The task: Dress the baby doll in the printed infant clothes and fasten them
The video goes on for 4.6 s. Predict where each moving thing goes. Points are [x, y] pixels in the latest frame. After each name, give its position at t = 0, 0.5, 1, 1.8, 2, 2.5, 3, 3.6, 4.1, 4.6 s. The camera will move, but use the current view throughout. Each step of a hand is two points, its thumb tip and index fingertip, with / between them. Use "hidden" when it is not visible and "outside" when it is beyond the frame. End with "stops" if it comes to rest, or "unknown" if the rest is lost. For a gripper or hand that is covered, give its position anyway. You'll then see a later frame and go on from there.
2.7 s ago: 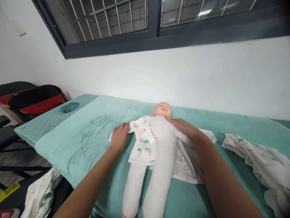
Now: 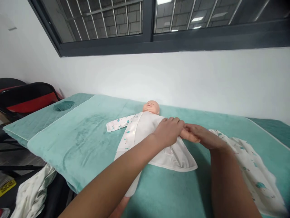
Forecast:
printed infant shirt: [147, 134] [151, 139] [152, 132] [144, 131] [143, 132] [141, 130] [137, 131] [138, 132] stops
printed infant pants: [248, 167] [248, 167] [248, 167] [248, 167] [248, 167] [248, 167] [248, 167] [248, 167] [248, 167] [239, 159]
left hand: [176, 131]/[180, 128] [170, 123]/[170, 122] [172, 125]/[172, 120] [144, 111]/[144, 110] [149, 118]/[146, 115] [139, 117]/[141, 115] [117, 153]/[121, 147] [112, 149]/[113, 149] [112, 149]/[114, 149] [126, 143]/[125, 134]
right hand: [184, 127]/[182, 133] [173, 125]/[172, 125] [183, 115]/[174, 117] [154, 137]/[149, 132] [152, 134]/[149, 134] [153, 155]/[153, 156] [147, 168]/[152, 174] [156, 167]/[156, 165] [169, 171]/[168, 166] [246, 181]/[250, 179]

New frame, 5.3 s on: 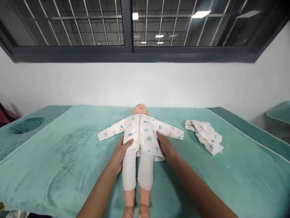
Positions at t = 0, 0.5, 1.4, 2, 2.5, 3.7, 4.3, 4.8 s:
baby doll: [139, 148] [139, 130] [139, 127] stops
printed infant shirt: [140, 133] [138, 119] stops
printed infant pants: [206, 134] [206, 134] [155, 142] [133, 175] [146, 168] [131, 197] [131, 194] [131, 193]
left hand: [133, 139]/[131, 133] [134, 122]/[131, 118] [149, 155]/[144, 136] [110, 143]/[101, 149] [127, 159]/[131, 146] [127, 149]/[130, 142] [132, 157]/[134, 149] [134, 160]/[139, 154]
right hand: [155, 132]/[151, 136] [147, 119]/[146, 117] [163, 138]/[162, 141] outside/[146, 207] [162, 117]/[152, 126] [139, 209]/[141, 198] [137, 202]/[130, 189] [135, 189]/[128, 180]

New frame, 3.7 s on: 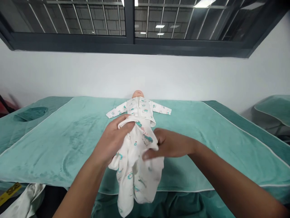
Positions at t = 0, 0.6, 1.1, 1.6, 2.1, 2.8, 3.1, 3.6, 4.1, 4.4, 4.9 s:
printed infant pants: [137, 160] [137, 160] [136, 161] [141, 163] [145, 156] [145, 138] [143, 134] [142, 132] [138, 132] [135, 130] [137, 134]
left hand: [136, 122]/[136, 119] [138, 131]/[138, 128] [138, 135]/[141, 133] [139, 144]/[141, 141] [153, 142]/[158, 137] [150, 120]/[149, 119] [146, 115]/[144, 116] [148, 114]/[145, 116] [135, 115]/[135, 113] [135, 106]/[135, 109] [135, 112]/[135, 111]
right hand: [146, 159]/[145, 157] [144, 157]/[137, 152] [140, 155]/[133, 152] [148, 148]/[144, 146] [156, 136]/[153, 133] [155, 120]/[152, 119] [155, 118]/[154, 118] [154, 116]/[155, 117] [154, 117]/[152, 113] [135, 116]/[135, 115] [140, 120]/[137, 120]

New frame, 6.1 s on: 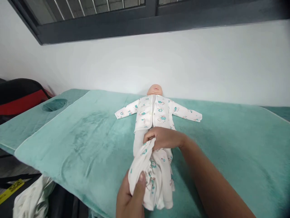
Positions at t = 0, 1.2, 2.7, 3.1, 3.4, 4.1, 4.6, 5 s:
printed infant pants: [152, 173] [145, 154] [146, 165] [146, 162] [146, 168] [145, 163] [146, 161] [148, 160]
left hand: [141, 169]/[139, 160] [138, 130]/[134, 135] [137, 159]/[133, 159] [134, 161]/[133, 156] [145, 165]/[138, 152] [134, 143]/[138, 145] [137, 148]/[134, 134] [133, 135]/[133, 132]
right hand: [150, 152]/[147, 150] [148, 133]/[149, 132] [148, 139]/[149, 138] [145, 146]/[145, 141] [146, 153]/[142, 144] [149, 136]/[146, 137] [150, 133]/[148, 131] [152, 136]/[151, 132]

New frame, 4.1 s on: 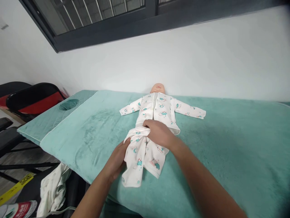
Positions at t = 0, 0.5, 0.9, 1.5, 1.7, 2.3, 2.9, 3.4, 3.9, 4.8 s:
printed infant shirt: [156, 110] [156, 110] [156, 110] [153, 107] [152, 108] [154, 108] [154, 108] [157, 106] [156, 102] [156, 102]
printed infant pants: [144, 154] [145, 153] [148, 152] [145, 152] [146, 152] [147, 153] [147, 150] stops
left hand: [134, 136]/[139, 139] [137, 141]/[136, 129] [134, 129]/[134, 128] [140, 118]/[141, 119] [124, 117]/[123, 115] [137, 137]/[135, 136] [135, 118]/[135, 116] [139, 118]/[142, 114] [138, 117]/[141, 114] [143, 120]/[139, 121]
right hand: [149, 131]/[146, 132] [150, 129]/[148, 127] [152, 131]/[151, 128] [148, 130]/[139, 119] [149, 129]/[144, 124] [148, 120]/[146, 128] [147, 132]/[150, 132] [158, 116]/[158, 115] [158, 114]/[159, 116] [162, 124]/[168, 124]

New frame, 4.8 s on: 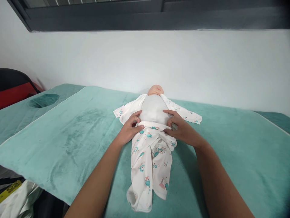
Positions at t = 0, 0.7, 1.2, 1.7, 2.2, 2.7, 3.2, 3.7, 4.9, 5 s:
printed infant pants: [150, 160] [151, 159] [149, 151] [150, 151] [151, 154] [151, 150] stops
left hand: [144, 126]/[139, 126] [141, 120]/[137, 122] [140, 110]/[138, 111] [144, 110]/[143, 110] [152, 111]/[152, 109] [158, 103]/[156, 106] [150, 101]/[150, 103] [144, 105]/[143, 104] [140, 121]/[143, 116] [140, 121]/[142, 116]
right hand: [165, 131]/[171, 131] [168, 119]/[170, 120] [160, 106]/[165, 108] [167, 111]/[172, 120] [168, 121]/[170, 121] [170, 113]/[174, 118] [164, 107]/[162, 108] [162, 103]/[166, 106] [167, 120]/[168, 123] [169, 121]/[166, 119]

